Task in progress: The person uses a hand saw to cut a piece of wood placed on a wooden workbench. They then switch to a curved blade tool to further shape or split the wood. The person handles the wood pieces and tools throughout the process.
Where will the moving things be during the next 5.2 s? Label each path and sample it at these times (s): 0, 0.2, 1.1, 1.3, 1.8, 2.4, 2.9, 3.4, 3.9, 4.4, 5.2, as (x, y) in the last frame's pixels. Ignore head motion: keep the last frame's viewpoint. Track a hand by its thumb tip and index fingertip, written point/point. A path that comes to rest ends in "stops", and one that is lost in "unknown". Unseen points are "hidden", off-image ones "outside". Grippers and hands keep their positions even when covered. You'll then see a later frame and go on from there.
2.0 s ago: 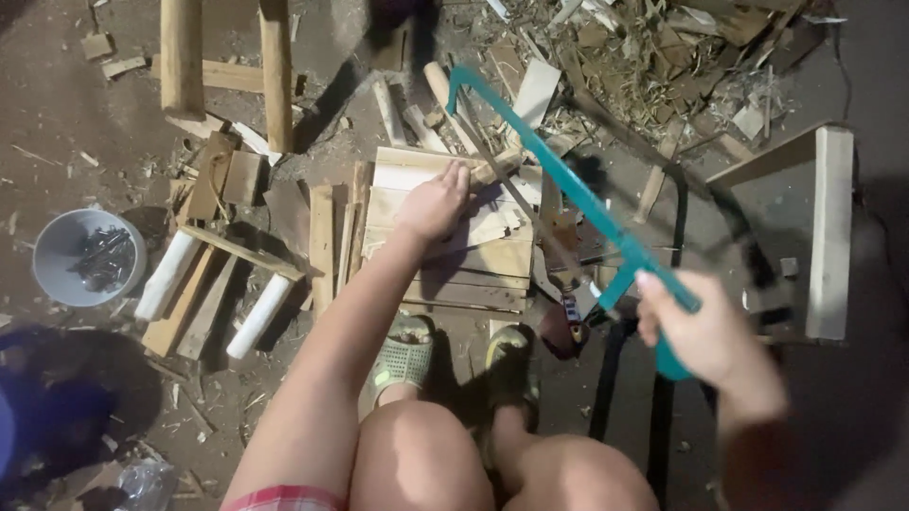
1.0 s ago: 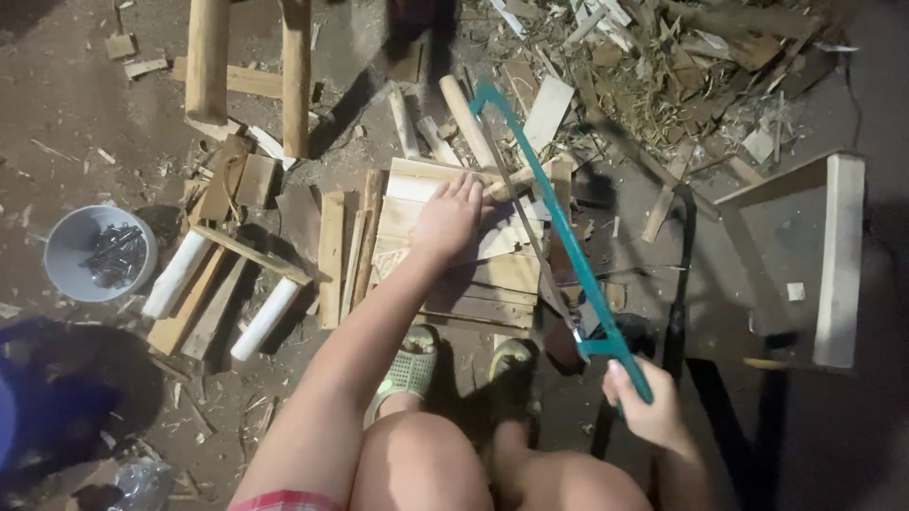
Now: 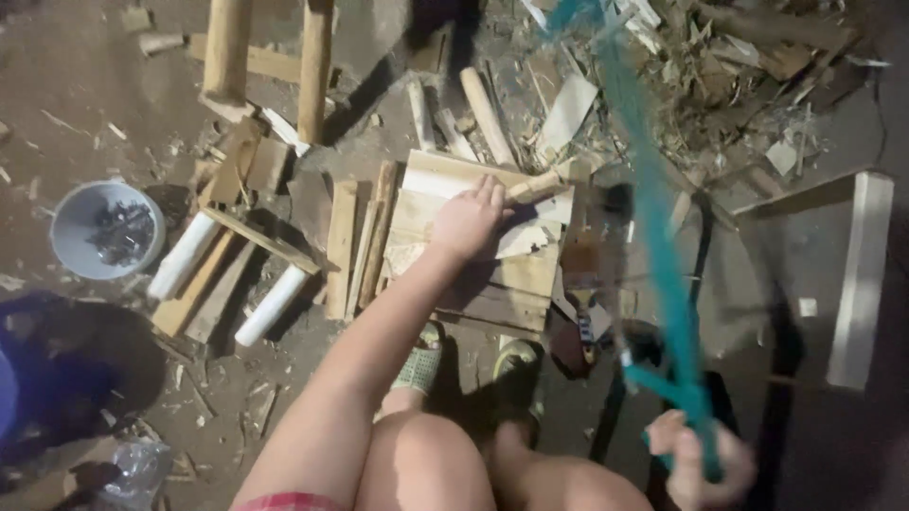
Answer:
teal hacksaw: (653, 227) (753, 206) (545, 144) (545, 142) (588, 247) (633, 292) (627, 283) (646, 244) (593, 251) (657, 228) (561, 204)
left hand: (486, 221)/(499, 187) (512, 217)/(501, 189) (507, 217)/(503, 190) (511, 215)/(502, 189) (512, 215)/(499, 191) (520, 207)/(502, 189) (516, 206)/(499, 186) (495, 210)/(498, 185) (510, 208)/(498, 187) (511, 206)/(497, 187) (501, 208)/(492, 183)
right hand: (684, 437)/(667, 439) (705, 360)/(679, 380) (580, 249)/(576, 283) (581, 249)/(575, 288) (644, 366)/(636, 411) (709, 435)/(713, 480) (696, 427)/(692, 464) (727, 338)/(740, 402) (645, 385)/(642, 419) (722, 281)/(730, 342) (616, 331)/(611, 368)

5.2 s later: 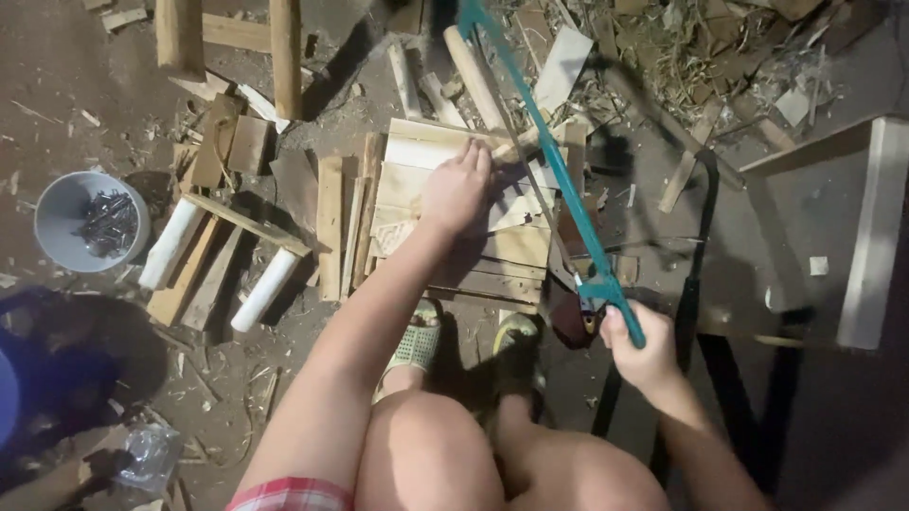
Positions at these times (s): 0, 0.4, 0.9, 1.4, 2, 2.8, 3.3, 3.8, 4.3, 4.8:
teal hacksaw: (554, 170) (559, 169) (605, 153) (550, 163) (579, 208) (564, 193) (601, 195) (581, 125) (544, 105) (541, 111)
left hand: (493, 177)/(483, 151) (494, 172)/(480, 152) (503, 173)/(485, 156) (500, 175)/(483, 161) (473, 184)/(488, 150) (497, 175)/(486, 152) stops
right hand: (613, 302)/(609, 340) (614, 304)/(608, 339) (663, 198)/(665, 254) (603, 295)/(602, 339) (632, 340)/(633, 383) (610, 336)/(603, 374) (668, 304)/(657, 350) (628, 298)/(618, 335) (584, 227)/(576, 267) (578, 221)/(572, 263)

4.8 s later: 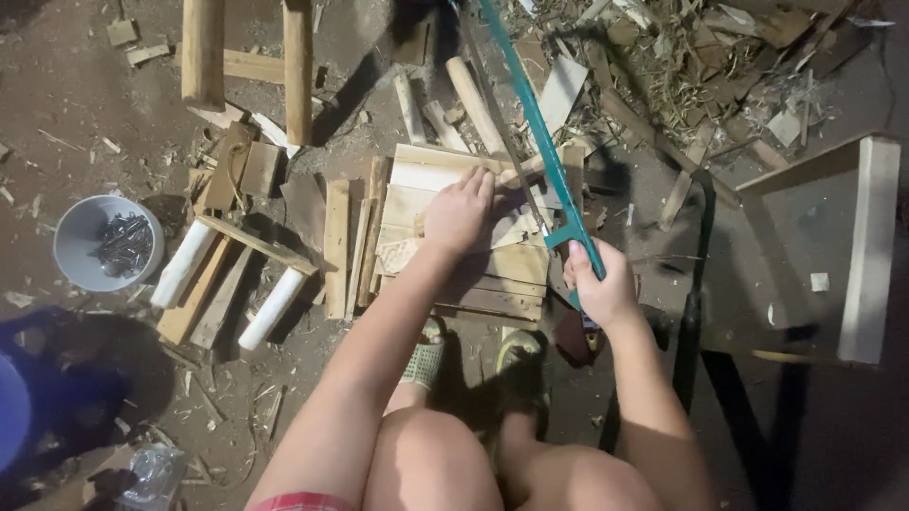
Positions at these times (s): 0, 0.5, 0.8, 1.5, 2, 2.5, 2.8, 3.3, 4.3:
teal hacksaw: (537, 135) (538, 152) (563, 219) (601, 244) (574, 231) (616, 227) (602, 222) (571, 220) (594, 227)
left hand: (498, 202)/(491, 173) (500, 197)/(489, 174) (499, 200)/(488, 174) (494, 198)/(487, 169) (495, 190)/(487, 169) (474, 198)/(485, 168) (493, 197)/(485, 167) (480, 196)/(486, 172) (472, 203)/(484, 170)
right hand: (574, 239)/(569, 280) (576, 261)/(573, 303) (615, 354)/(608, 392) (662, 359)/(667, 403) (624, 372)/(621, 394) (693, 325)/(698, 373) (667, 332)/(672, 377) (624, 354)/(629, 393) (639, 299)/(662, 361)

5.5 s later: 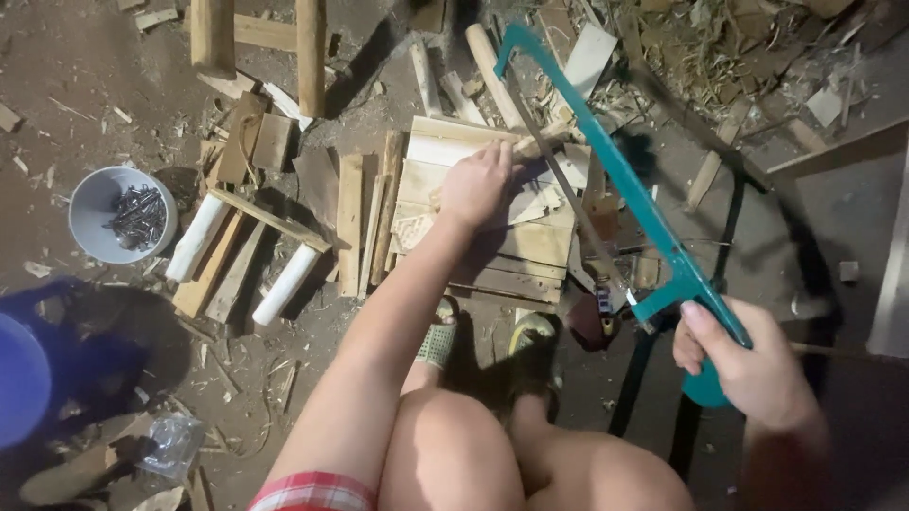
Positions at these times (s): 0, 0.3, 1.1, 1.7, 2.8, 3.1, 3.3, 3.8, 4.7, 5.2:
teal hacksaw: (628, 202) (599, 204) (609, 222) (691, 230) (622, 259) stops
curved billhook with dark handle: (717, 281) (717, 281) (717, 281) (717, 281) (813, 326) (792, 316) (779, 310) (839, 291) (570, 229) (566, 226)
short round wooden stick: (514, 152) (514, 154) (520, 163) (497, 168) stops
left hand: (498, 174)/(507, 144) (516, 173)/(506, 144) (508, 181)/(514, 156) (503, 187)/(489, 178) (508, 195)/(502, 173) (509, 189)/(499, 170) (499, 181)/(487, 168) (502, 181)/(489, 150) (507, 188)/(487, 158) (511, 184)/(487, 155)
right hand: (685, 306)/(695, 354) (644, 348)/(641, 379) (647, 378)/(647, 393) (668, 358)/(662, 365) (694, 353)/(720, 359) (680, 362)/(693, 366) (672, 361)/(681, 370) (690, 340)/(714, 340) (585, 297)/(616, 294) (577, 300)/(601, 299)

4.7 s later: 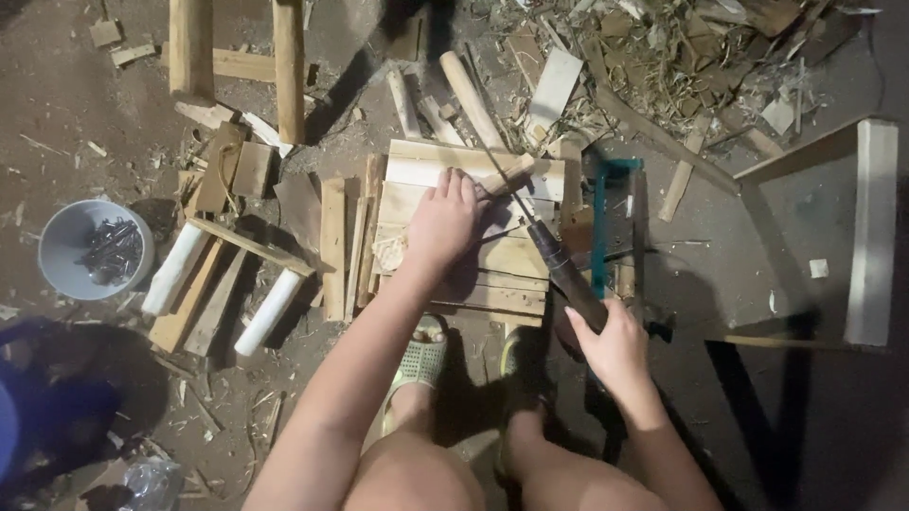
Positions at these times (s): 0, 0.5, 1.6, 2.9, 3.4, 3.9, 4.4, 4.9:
curved billhook with dark handle: (544, 238) (545, 236) (560, 229) (604, 218) (548, 245) (577, 233) (545, 242) (568, 234)
right hand: (569, 310)/(599, 307) (562, 314)/(584, 312) (570, 309)/(572, 330) (585, 303)/(603, 302) (561, 324)/(565, 346) (568, 306)/(584, 302) (560, 318)/(554, 341) (556, 304)/(585, 300)

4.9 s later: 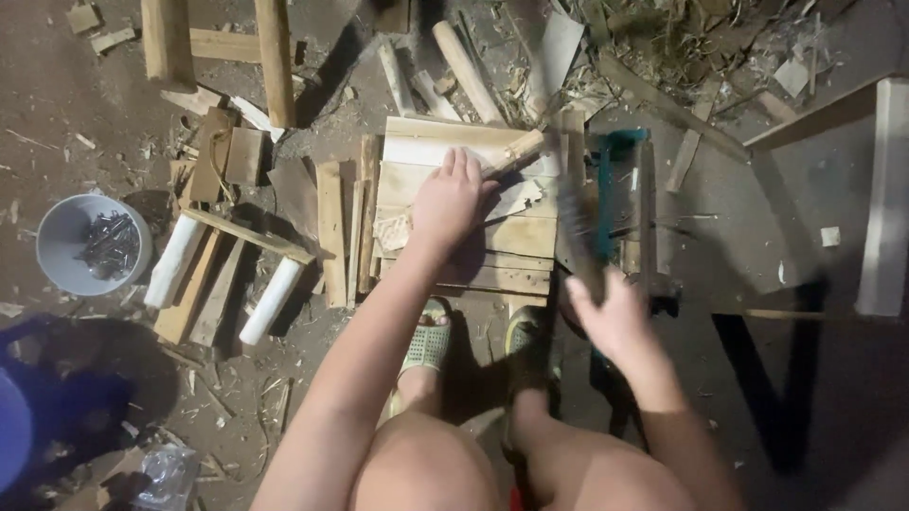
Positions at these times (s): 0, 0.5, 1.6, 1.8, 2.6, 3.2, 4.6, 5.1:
curved billhook with dark handle: (571, 210) (545, 217) (553, 218) (550, 214) (548, 216) (556, 214) (552, 215) (556, 200)
right hand: (560, 283)/(590, 277) (563, 296)/(562, 319) (573, 294)/(570, 321) (565, 294)/(566, 315) (561, 292)/(559, 317) (564, 293)/(594, 295) (558, 299)/(571, 309) (559, 281)/(570, 310)

